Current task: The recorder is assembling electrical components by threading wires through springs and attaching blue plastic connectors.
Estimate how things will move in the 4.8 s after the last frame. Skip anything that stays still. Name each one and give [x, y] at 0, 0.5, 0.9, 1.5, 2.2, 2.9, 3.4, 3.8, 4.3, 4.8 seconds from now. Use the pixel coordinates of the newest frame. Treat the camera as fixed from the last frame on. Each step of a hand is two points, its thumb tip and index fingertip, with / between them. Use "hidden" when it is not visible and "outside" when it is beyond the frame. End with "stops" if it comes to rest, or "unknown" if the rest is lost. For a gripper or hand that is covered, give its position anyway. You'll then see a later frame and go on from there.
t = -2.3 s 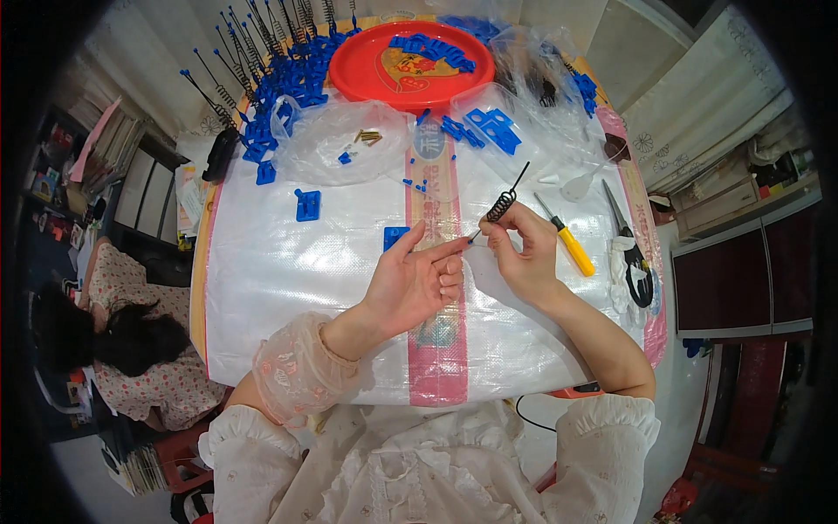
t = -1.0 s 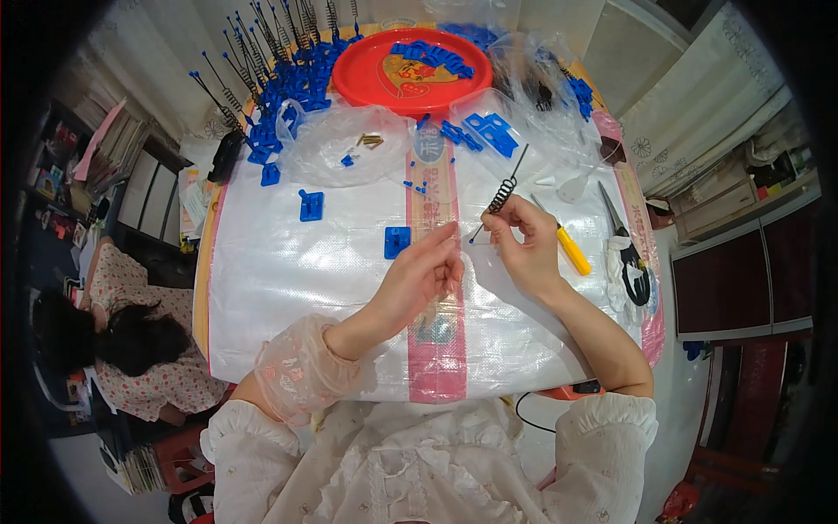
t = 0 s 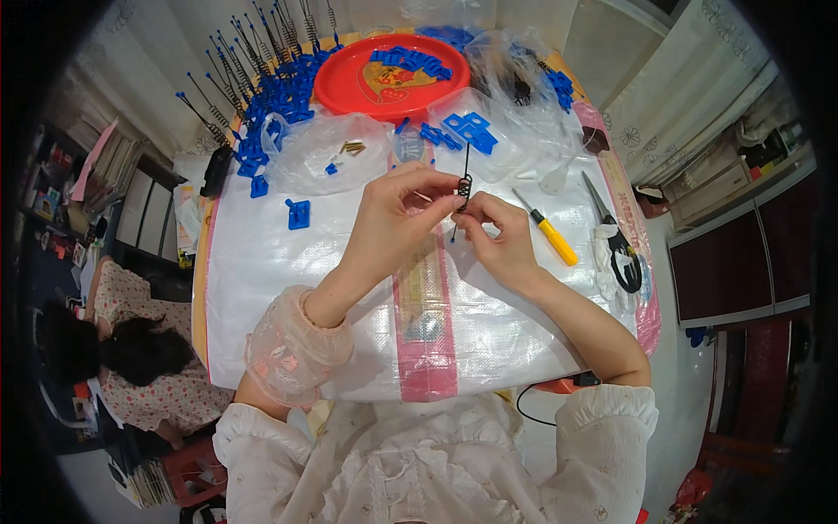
crumpled white tissue: [608, 272] [608, 272] [608, 272] [604, 271] [596, 268] [497, 271] [496, 279] [498, 280] [497, 284] [501, 288]
right hand: [459, 221]/[462, 216] [458, 222]/[461, 217] [549, 210]/[550, 200] [619, 285]/[616, 272] [588, 241]/[589, 233] [484, 255]/[483, 238] [480, 255]/[481, 245] [479, 254]/[492, 240] [478, 251]/[478, 244] [481, 256]/[478, 248]

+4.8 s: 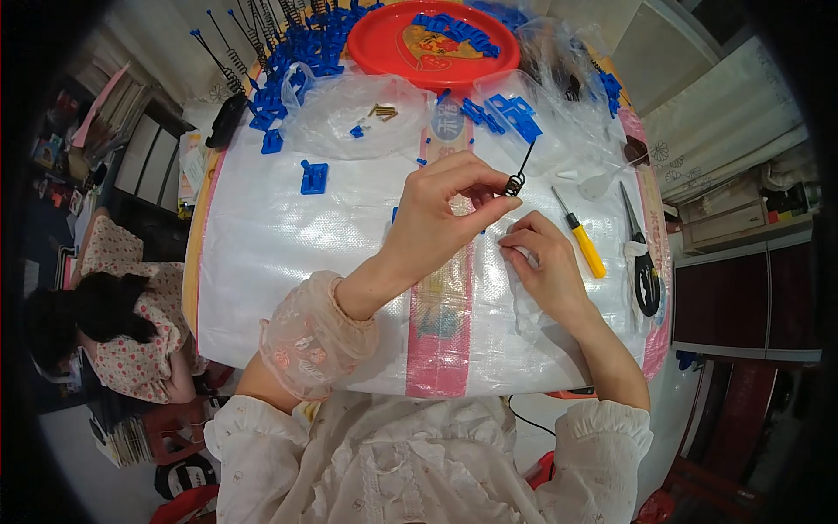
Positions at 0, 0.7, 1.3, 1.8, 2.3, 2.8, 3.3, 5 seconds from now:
crumpled white tissue: [526, 291] [523, 283] [524, 285] [519, 286] [516, 286] [511, 285] stops
right hand: [508, 252]/[508, 243] [509, 233]/[509, 218] [514, 235]/[513, 227] [501, 235]/[505, 222] [497, 236]/[504, 220] stops

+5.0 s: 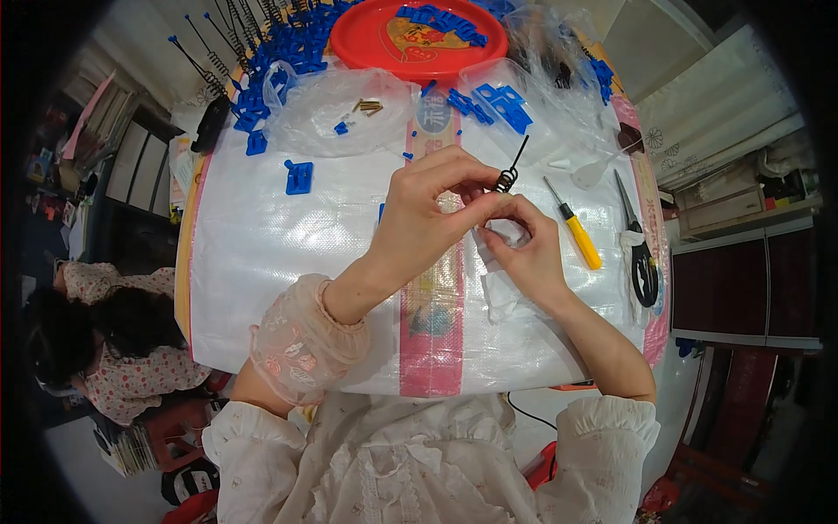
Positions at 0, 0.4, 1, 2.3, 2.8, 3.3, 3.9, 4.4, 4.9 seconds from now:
crumpled white tissue: [501, 279] [503, 280] [504, 279] [520, 267] [520, 268] [520, 268] stops
right hand: [487, 231]/[491, 215] [487, 229]/[491, 213] [490, 226]/[495, 210] [490, 218]/[488, 194] [484, 223]/[480, 188] [484, 225]/[476, 184] [488, 230]/[490, 207] [488, 229]/[493, 202] [486, 227]/[492, 200]

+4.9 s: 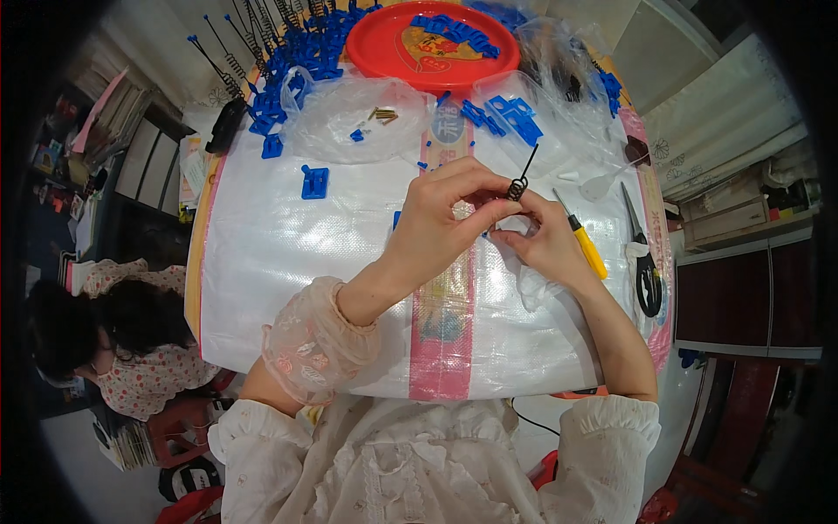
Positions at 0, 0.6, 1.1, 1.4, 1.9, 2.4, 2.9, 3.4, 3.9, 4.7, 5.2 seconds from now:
crumpled white tissue: [533, 282] [534, 282] [530, 282] [537, 279] [530, 279] [535, 282] [534, 282] [535, 284] [655, 303] [516, 293] [516, 290]
right hand: [497, 237]/[503, 210] [500, 236]/[504, 214] [496, 237]/[502, 215] [503, 229]/[507, 208] [495, 232]/[496, 207] [500, 233]/[511, 208] [497, 237]/[510, 210] [499, 239]/[507, 212] [633, 268]/[640, 243] [497, 242]/[508, 225] [510, 242]/[517, 221]

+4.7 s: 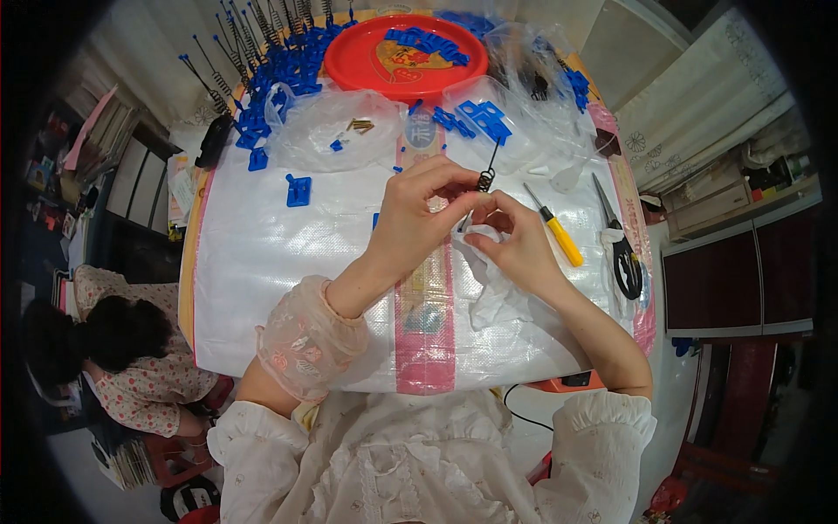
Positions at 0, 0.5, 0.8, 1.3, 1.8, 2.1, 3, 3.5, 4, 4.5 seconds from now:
crumpled white tissue: [494, 284] [492, 281] [490, 282] [487, 282] [487, 283] [487, 284] [624, 284] [595, 272] stops
right hand: [471, 237]/[480, 219] [485, 236]/[489, 216] [475, 234]/[479, 212] [474, 235]/[475, 210] [473, 235]/[475, 209] [477, 235]/[479, 211] [625, 232]/[629, 221] [601, 239]/[610, 225] [593, 244]/[591, 236] [599, 242]/[597, 235]

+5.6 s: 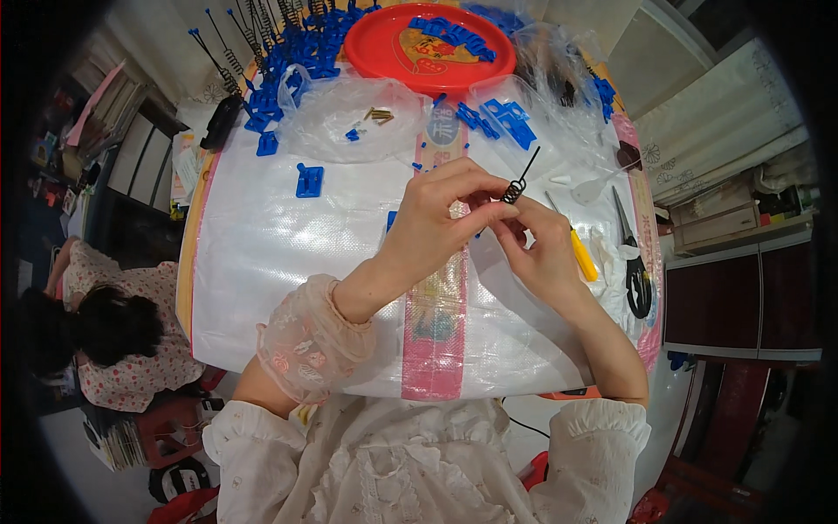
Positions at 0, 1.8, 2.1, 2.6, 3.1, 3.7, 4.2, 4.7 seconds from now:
black coiled wire with blue tip: [513, 191] [525, 259] [518, 252] [512, 251] [527, 184] [504, 191] [506, 197] [514, 196]
left hand: [502, 212]/[507, 188] [473, 246]/[487, 253] [474, 251]/[487, 254] [471, 248]/[487, 251] [469, 247]/[474, 225] [515, 187]/[525, 163] [518, 187]/[527, 180] [534, 182]/[535, 174]
right hand: [494, 222]/[498, 218] [505, 257]/[505, 250] [500, 256]/[502, 248] [499, 253]/[500, 247] [505, 211]/[509, 209] [492, 219]/[497, 213] [580, 221]/[587, 205] [599, 241]/[605, 231]

